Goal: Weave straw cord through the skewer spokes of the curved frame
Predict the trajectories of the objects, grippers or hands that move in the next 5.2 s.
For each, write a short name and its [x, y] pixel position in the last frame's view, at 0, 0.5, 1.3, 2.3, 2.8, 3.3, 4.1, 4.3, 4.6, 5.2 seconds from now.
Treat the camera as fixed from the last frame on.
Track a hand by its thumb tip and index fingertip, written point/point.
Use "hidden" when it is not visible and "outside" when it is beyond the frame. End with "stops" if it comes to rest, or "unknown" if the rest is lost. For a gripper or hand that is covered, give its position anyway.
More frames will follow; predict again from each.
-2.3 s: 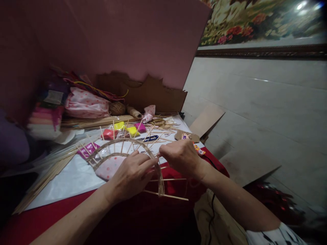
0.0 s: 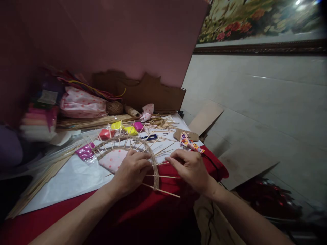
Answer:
curved skewer frame with pink polka-dot base: [124, 155] [124, 155] [125, 156] [124, 154] [124, 154] [112, 148] [107, 146] [109, 147] [115, 150] [118, 146]
thin straw cord: [163, 157] [160, 157] [151, 156] [180, 164] [183, 162] [184, 149] [152, 143] [151, 146] [153, 147] [156, 142]
left hand: [150, 163]/[153, 168] [149, 166]/[154, 170] [149, 166]/[152, 173] [150, 165]/[154, 163] [145, 165]/[159, 165] [138, 151]/[149, 151] [135, 147]/[146, 146] [135, 149]/[149, 147] [141, 152]/[150, 148] [137, 168]/[141, 152]
right hand: [169, 158]/[170, 163] [163, 157]/[167, 159] [149, 158]/[155, 159] [165, 187]/[158, 184] [167, 184]/[161, 182] [189, 150]/[190, 157] [154, 144]/[148, 146] [152, 142]/[149, 151] [156, 143]/[153, 153] [158, 139]/[156, 149]

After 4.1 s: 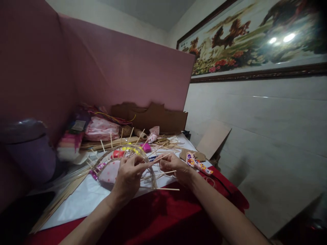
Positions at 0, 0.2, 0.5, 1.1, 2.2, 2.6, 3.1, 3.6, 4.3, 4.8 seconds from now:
curved skewer frame with pink polka-dot base: [121, 163] [122, 164] [127, 168] [129, 165] [129, 164] [128, 163] [128, 164] [127, 162] [127, 165] [126, 165]
thin straw cord: [159, 161] [158, 164] [160, 166] [163, 160] [162, 162] [160, 166] [160, 167] [162, 163] [159, 166] [159, 165]
left hand: [144, 165]/[154, 164] [144, 167]/[156, 165] [149, 171]/[157, 167] [145, 188]/[149, 171] [150, 175]/[153, 169] [147, 174]/[153, 169] [145, 174]/[152, 170] [146, 173]/[152, 167] [146, 175]/[154, 168] [146, 177]/[154, 169]
right hand: [161, 162]/[155, 164] [159, 159]/[157, 169] [162, 161]/[160, 172] [164, 157]/[163, 168] [164, 160]/[161, 170] [161, 167]/[160, 170] [161, 169]/[161, 174] [163, 166]/[164, 163] [160, 168]/[162, 164] [160, 167]/[161, 165]

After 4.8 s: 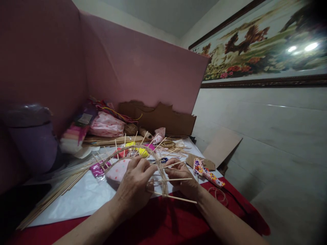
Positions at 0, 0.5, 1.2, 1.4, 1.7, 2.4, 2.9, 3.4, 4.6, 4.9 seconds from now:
curved skewer frame with pink polka-dot base: [128, 163] [128, 163] [127, 163] [127, 163] [128, 164] [127, 164] [128, 163] [132, 160] [135, 159] [135, 159]
thin straw cord: [165, 168] [165, 170] [165, 169] [165, 170] [165, 170] [164, 170] [164, 170] [165, 169] [215, 192] [213, 192]
left hand: [149, 180]/[159, 171] [148, 180]/[158, 171] [148, 179]/[159, 169] [148, 180]/[159, 170] [149, 179]/[160, 170] [147, 180]/[160, 170] [149, 179]/[159, 170] [151, 173]/[163, 161] [155, 175]/[166, 164] [155, 176]/[167, 164]
right hand: [166, 170]/[167, 168] [166, 169]/[165, 168] [167, 170]/[168, 171] [166, 170]/[169, 172] [165, 170]/[167, 173] [164, 170]/[165, 169] [164, 170]/[164, 169] [164, 168]/[165, 167] [168, 180]/[165, 179] [168, 182]/[164, 180]

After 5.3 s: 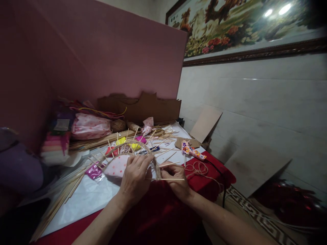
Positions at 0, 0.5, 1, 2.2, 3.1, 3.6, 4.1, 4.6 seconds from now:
thin straw cord: [195, 169] [197, 168] [169, 157] [177, 179] [157, 170] [178, 182] [176, 166] [170, 171]
left hand: [148, 167]/[155, 158] [148, 167]/[156, 157] [147, 168]/[156, 159] [149, 167]/[152, 171] [153, 170]/[156, 163] stops
right hand: [160, 170]/[156, 169] [163, 167]/[159, 165] [176, 158]/[171, 159] [150, 160]/[152, 161] [164, 174]/[158, 175] [170, 167]/[163, 168] [177, 161]/[178, 165] [173, 180]/[168, 180]

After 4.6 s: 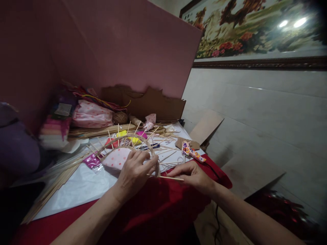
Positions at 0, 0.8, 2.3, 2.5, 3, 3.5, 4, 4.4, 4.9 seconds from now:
thin straw cord: [171, 169] [170, 172] [180, 179] [180, 178] [180, 178] [165, 174] [176, 169] [173, 162] [161, 158]
left hand: [152, 163]/[158, 157] [153, 165]/[160, 159] [153, 165]/[158, 157] [153, 165]/[158, 156] [153, 164]/[158, 155] [153, 165]/[157, 158] [153, 165]/[157, 160] [153, 167]/[157, 161] [155, 169]/[158, 164]
right hand: [173, 178]/[167, 177] [178, 179]/[172, 182] [162, 196]/[153, 192] [163, 195]/[155, 189] [168, 197]/[160, 190] [167, 175]/[165, 178] [184, 168]/[185, 169] [178, 157]/[178, 161] [161, 156]/[164, 163]

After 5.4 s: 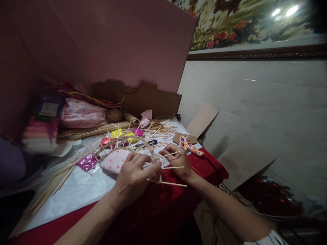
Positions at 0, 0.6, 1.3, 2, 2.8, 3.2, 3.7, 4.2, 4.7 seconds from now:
thin straw cord: [160, 154] [164, 153] [161, 154] [165, 154] [156, 152] [157, 149] [154, 144] [160, 148] [155, 145]
left hand: [153, 169]/[161, 164] [153, 168]/[162, 164] [153, 169]/[164, 165] [154, 170]/[163, 167] [153, 169]/[162, 166] [154, 170]/[162, 167] [154, 171]/[163, 168] [154, 175]/[166, 172] [155, 178]/[167, 176]
right hand: [160, 151]/[164, 156] [166, 151]/[166, 153] [161, 151]/[161, 154] [167, 153]/[172, 152] [157, 150]/[162, 152] [158, 148]/[165, 150] [153, 145]/[158, 145] [161, 150]/[163, 150] [154, 146]/[155, 146]

